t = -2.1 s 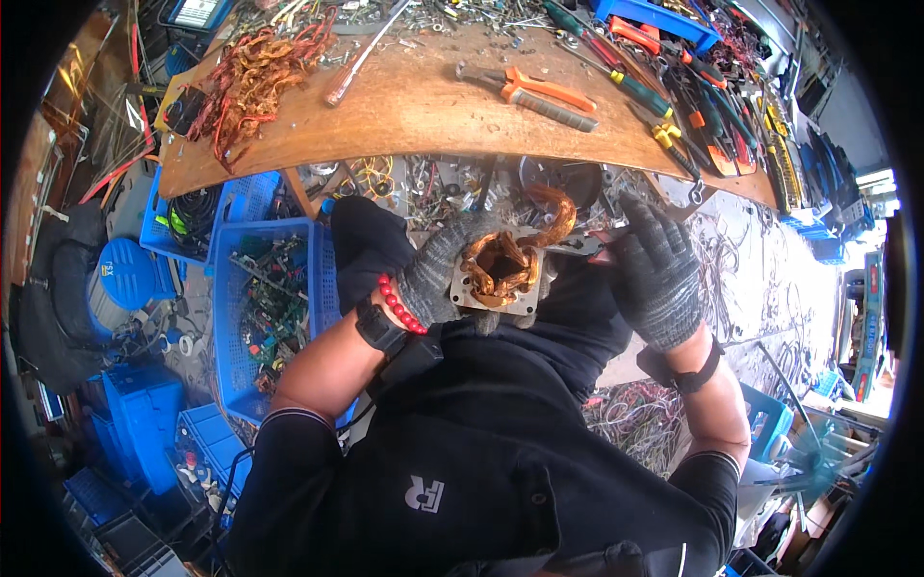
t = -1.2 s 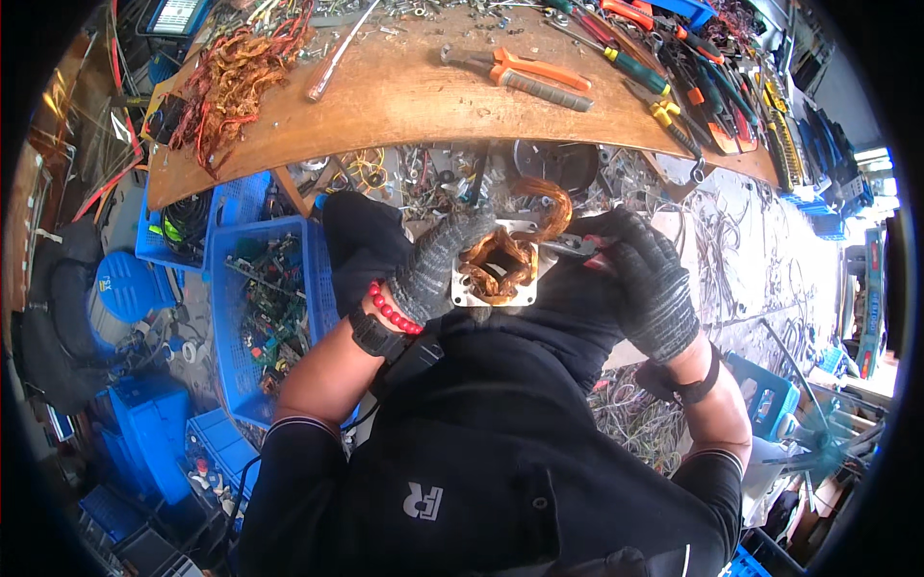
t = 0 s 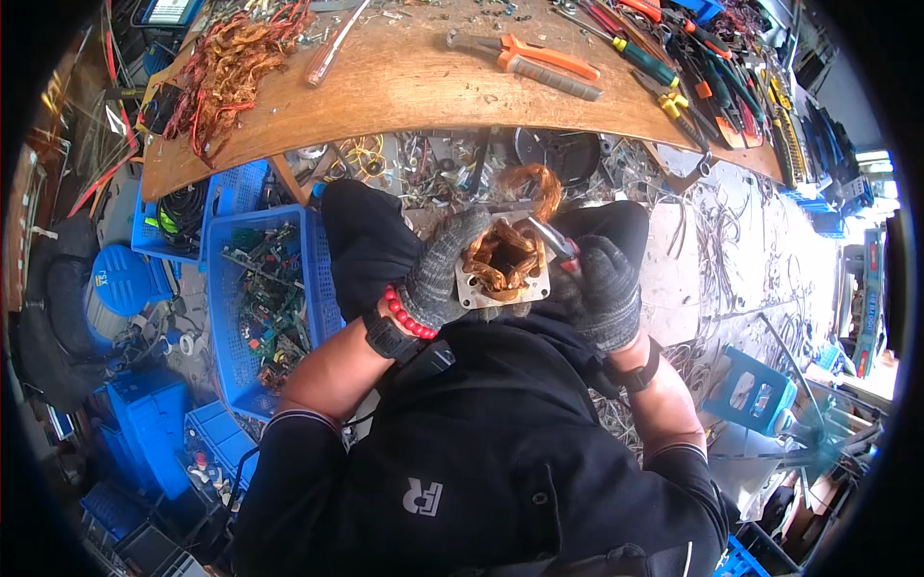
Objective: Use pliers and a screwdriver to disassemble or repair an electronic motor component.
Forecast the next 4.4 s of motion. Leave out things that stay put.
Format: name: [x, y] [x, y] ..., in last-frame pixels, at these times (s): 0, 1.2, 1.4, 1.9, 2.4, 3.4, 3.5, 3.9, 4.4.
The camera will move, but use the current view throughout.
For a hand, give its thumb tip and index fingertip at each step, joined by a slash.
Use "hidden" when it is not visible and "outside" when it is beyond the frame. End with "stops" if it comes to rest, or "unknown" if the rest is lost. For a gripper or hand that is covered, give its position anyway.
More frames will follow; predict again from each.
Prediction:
square metal motor stator with copper windings: [504, 263] [507, 246] [515, 254] [515, 246] [514, 250] [512, 264] [513, 264] [520, 280] [492, 232]
curved copper wire coil: [539, 186] [548, 168] [561, 183] [557, 203] [536, 209] [535, 194] [539, 193] [626, 160] [625, 185]
red-handled pliers: [559, 245] [568, 227] [579, 239] [581, 246] [588, 236] [581, 250] [579, 250] [614, 240] [615, 242]
left hand: [467, 204]/[522, 208] [476, 197]/[522, 203] [514, 252]/[538, 216] [518, 274]/[542, 231] [529, 272]/[539, 231] [510, 224]/[534, 223] [512, 219]/[538, 224] [480, 209]/[554, 245] [480, 212]/[509, 166]
right hand: [557, 271]/[570, 251] [574, 252]/[582, 226] [598, 263]/[602, 240] [614, 262]/[608, 242] [615, 243]/[604, 229] [595, 268]/[594, 245] [592, 270]/[589, 243] [578, 262]/[578, 230] [582, 273]/[594, 237]

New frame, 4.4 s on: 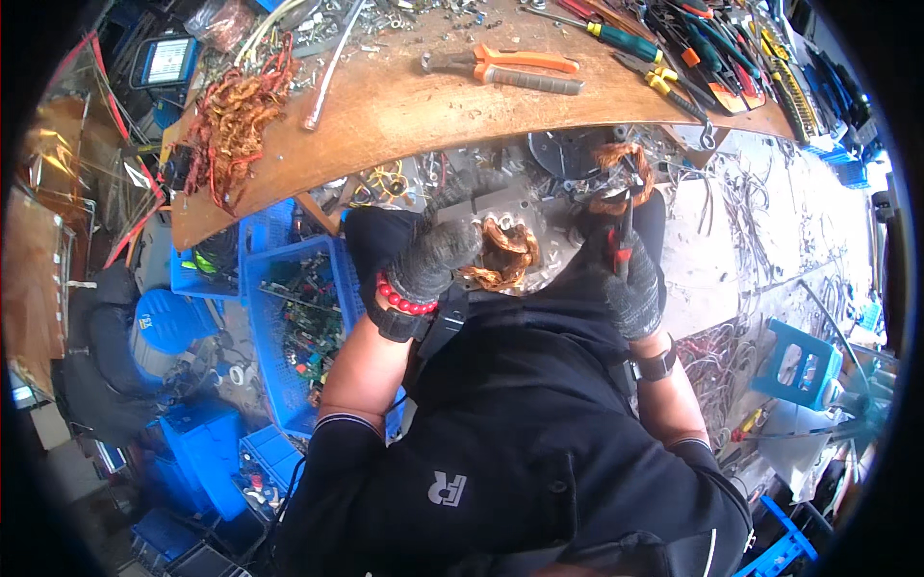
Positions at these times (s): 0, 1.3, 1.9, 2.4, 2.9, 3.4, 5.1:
square metal motor stator with copper windings: [498, 242] [383, 98] [364, 98] stops
curved copper wire coil: [625, 173] [560, 176] [524, 216] [511, 220] [502, 202] [380, 180] hidden
red-handled pliers: [624, 234] [574, 239] [553, 259] [552, 240] [551, 221] [552, 238] [540, 242]
left hand: [470, 229]/[502, 177] [416, 110]/[387, 71] [539, 258]/[539, 185] [516, 251]/[512, 202] [519, 224]/[513, 187] [409, 190]/[395, 156] [231, 98]/[217, 90]
right hand: [596, 269]/[602, 231] [568, 267]/[572, 254] [563, 278]/[567, 256] [562, 251]/[577, 219] [563, 229]/[584, 198] [560, 251]/[564, 237] [548, 251]/[557, 252]

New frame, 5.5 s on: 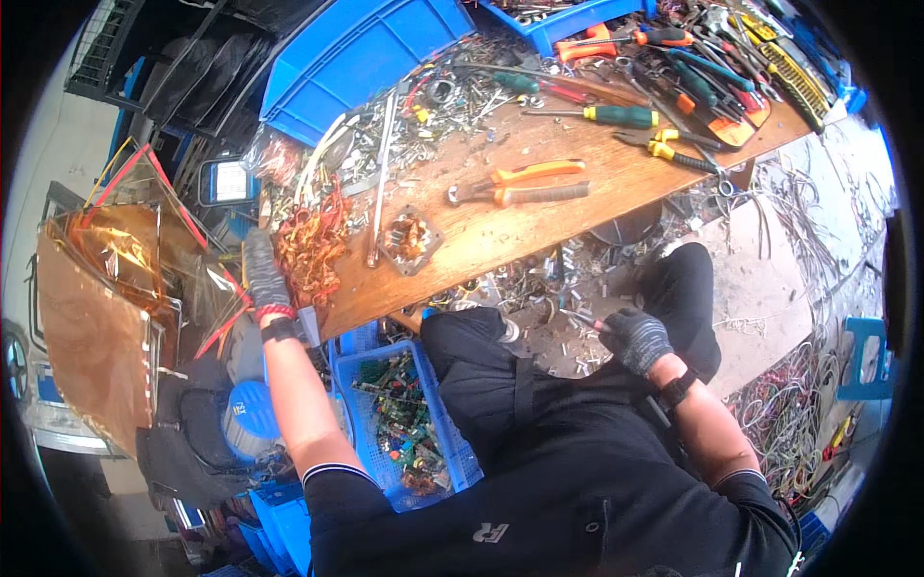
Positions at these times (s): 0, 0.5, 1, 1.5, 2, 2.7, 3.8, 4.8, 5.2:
square metal motor stator with copper windings: [410, 239] [410, 239] [414, 229] [417, 231] [414, 235] [472, 209] stops
red-handled pliers: [591, 322] [622, 285] [569, 114] hidden hidden hidden hidden hidden hidden
orange-handled end nippers: [520, 185] [520, 185] [520, 185] [514, 182] [547, 147] [543, 149] [555, 155] stops
left hand: [259, 240]/[257, 230] [393, 271]/[346, 236] [440, 250]/[385, 210] [437, 248]/[388, 213] [437, 256]/[387, 218] [496, 241]/[438, 184] [528, 305]/[557, 286] [453, 427]/[461, 425] [492, 467]/[488, 471]
right hand: [598, 335]/[605, 331] [625, 308]/[620, 303] [601, 138]/[592, 114] [551, 197]/[540, 157] [563, 171]/[573, 131] [557, 175]/[568, 139] [552, 290]/[558, 274] [624, 252]/[622, 250] [592, 263]/[590, 260]

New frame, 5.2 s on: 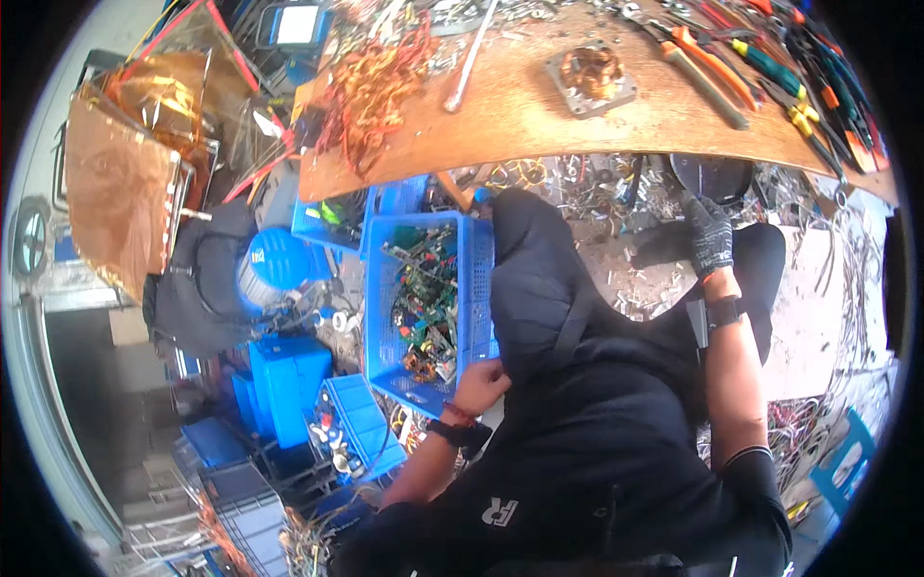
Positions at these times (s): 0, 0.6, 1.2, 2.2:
left hand: [506, 376]/[500, 380] [518, 348]/[519, 348] [511, 418]/[516, 424] [491, 424]/[500, 420]
right hand: [683, 200]/[679, 196] [673, 207]/[674, 205] [671, 222]/[673, 217] [670, 274]/[656, 245]

